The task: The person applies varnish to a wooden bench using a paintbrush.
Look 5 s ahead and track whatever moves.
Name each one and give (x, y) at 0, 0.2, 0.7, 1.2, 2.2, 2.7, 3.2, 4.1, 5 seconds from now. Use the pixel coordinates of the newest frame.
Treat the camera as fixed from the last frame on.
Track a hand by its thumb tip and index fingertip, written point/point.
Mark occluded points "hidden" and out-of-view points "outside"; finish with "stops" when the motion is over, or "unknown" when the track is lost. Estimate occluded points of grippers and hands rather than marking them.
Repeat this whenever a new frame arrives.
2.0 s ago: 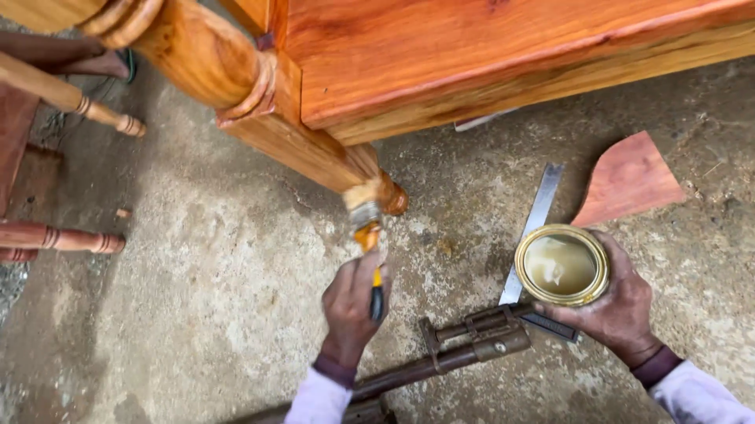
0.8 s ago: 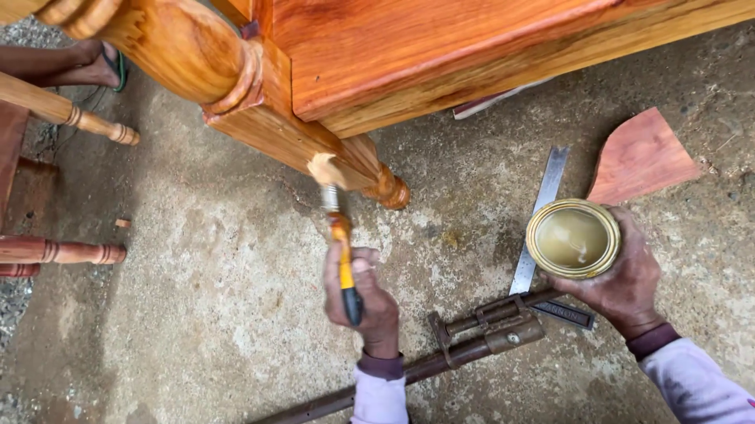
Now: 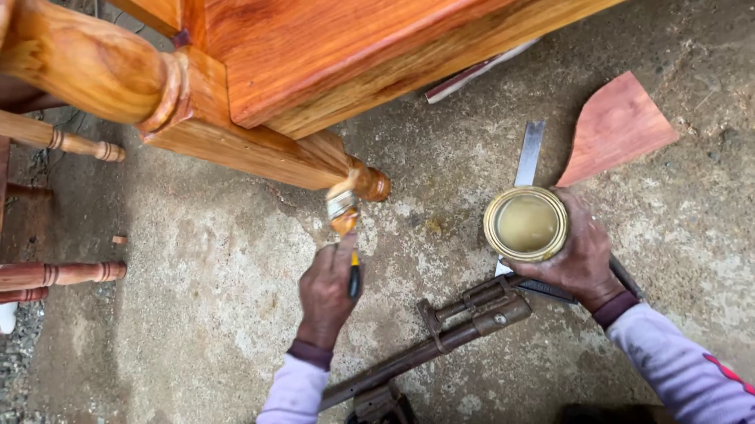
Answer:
paintbrush with orange and black handle: (347, 231) (372, 235) (395, 192) (427, 114) (397, 98) (411, 105) (384, 202) (515, 228) (500, 228)
left hand: (357, 254)/(350, 232) (378, 261)/(380, 238) (405, 208)/(399, 201) (415, 125)/(403, 122) (392, 115)/(380, 102) (402, 122)/(386, 114) (422, 203)/(396, 210) (515, 237)/(514, 229) (501, 227)/(501, 220)

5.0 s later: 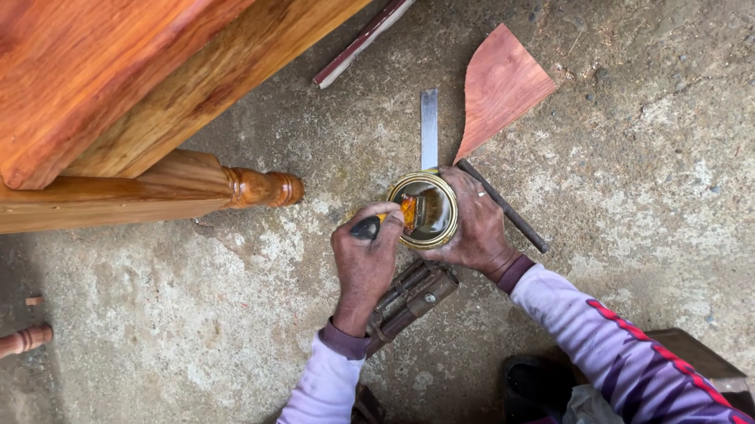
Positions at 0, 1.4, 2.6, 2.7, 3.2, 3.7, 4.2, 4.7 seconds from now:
paintbrush with orange and black handle: (399, 216) (377, 229) (392, 254) (384, 256) (279, 216) (247, 148) (255, 160) (267, 159)
left hand: (398, 215)/(399, 207) (341, 244)/(354, 233) (400, 291)/(403, 269) (392, 294)/(396, 270) (308, 239)/(292, 246) (296, 149)/(288, 167) (306, 155)/(298, 174) (307, 161)/(311, 137)

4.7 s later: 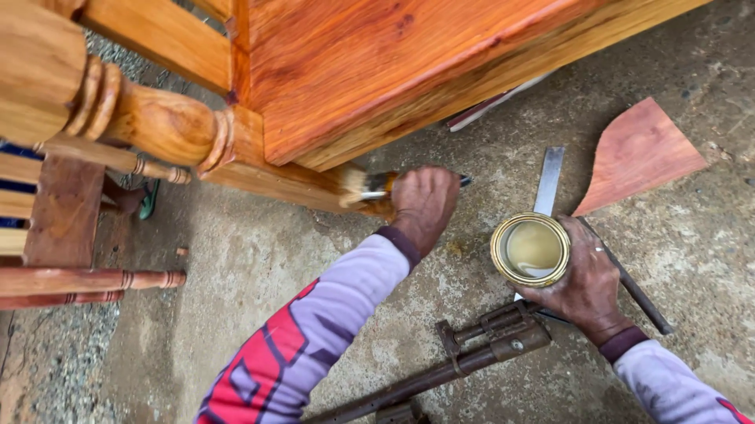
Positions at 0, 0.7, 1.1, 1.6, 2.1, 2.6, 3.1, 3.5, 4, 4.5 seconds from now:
paintbrush with orange and black handle: (392, 185) (397, 176) (383, 174) (394, 181) (395, 206) (416, 218) (411, 233) (386, 232) (371, 241) (315, 243)
left hand: (425, 192)/(435, 172) (435, 190)/(450, 157) (427, 181)/(419, 188) (437, 190)/(429, 190) (429, 225)/(424, 222) (448, 229)/(438, 223) (439, 243)/(432, 242) (419, 247)/(413, 234) (385, 256)/(376, 259) (327, 267)/(323, 243)

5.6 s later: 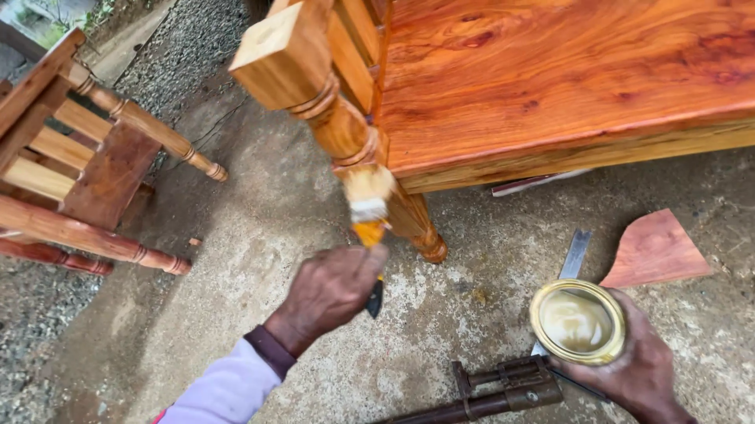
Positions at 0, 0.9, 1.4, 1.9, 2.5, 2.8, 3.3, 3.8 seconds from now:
paintbrush with orange and black handle: (370, 236) (350, 272) (342, 280) (395, 285) (387, 278) (400, 293) (438, 315) (459, 331)
open metal can of varnish: (577, 322) (613, 348) (546, 353) (655, 258) (545, 310) (573, 303) (578, 296) (600, 283)
left hand: (372, 258)/(376, 249) (344, 298)/(353, 284) (336, 307)/(344, 289) (406, 314)/(401, 292) (404, 287)/(387, 277) (402, 305)/(390, 301) (430, 334)/(426, 324) (464, 344)/(450, 337)
right hand: (560, 358)/(616, 290) (576, 414)/(664, 291) outside/(612, 295) outside (565, 367)/(546, 253) (592, 357)/(567, 251) (594, 351)/(579, 248) (614, 343)/(598, 239)

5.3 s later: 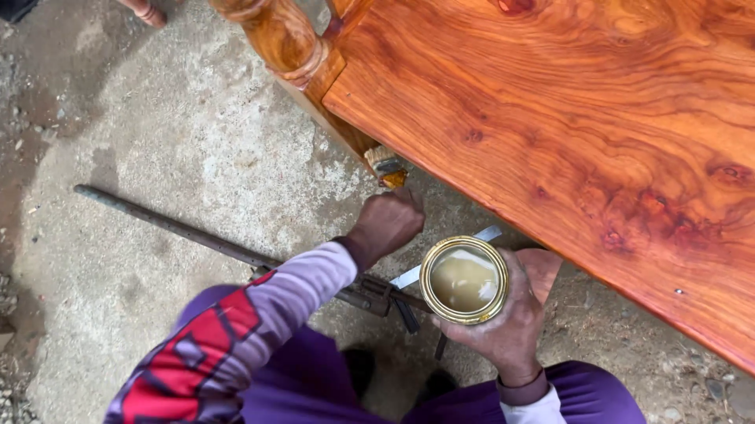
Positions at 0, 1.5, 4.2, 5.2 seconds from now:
paintbrush with orange and black handle: (393, 177) (345, 229) (441, 30) (434, 10)
open metal can of varnish: (464, 280) (458, 271) hidden (483, 334)
left hand: (399, 204)/(403, 190) (356, 262)/(347, 227) (425, 43)/(406, 63) (419, 26)/(392, 26)

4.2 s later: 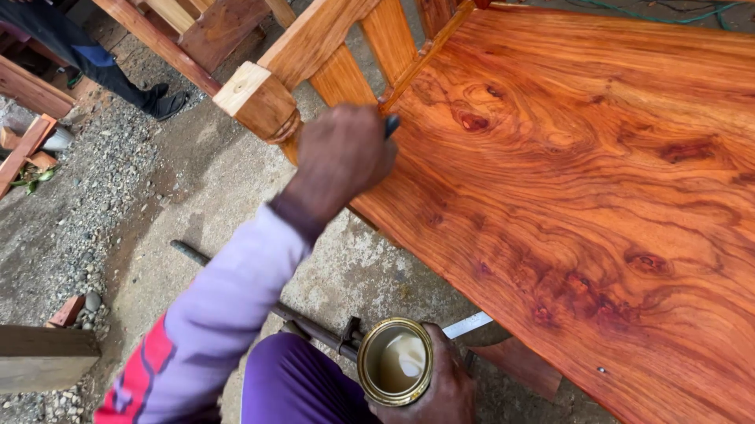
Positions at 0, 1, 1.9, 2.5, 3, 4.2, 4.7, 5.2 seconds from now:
paintbrush with orange and black handle: (387, 125) (398, 109) (377, 124) (337, 174) (301, 211) (392, 116) (391, 98) (355, 126)
left hand: (374, 132)/(363, 144) (386, 120)/(368, 118) (374, 141)/(353, 139) (341, 170)/(335, 172) (312, 228)/(308, 215) (378, 124)/(368, 127) (387, 115)/(367, 107) (356, 136)/(344, 134)

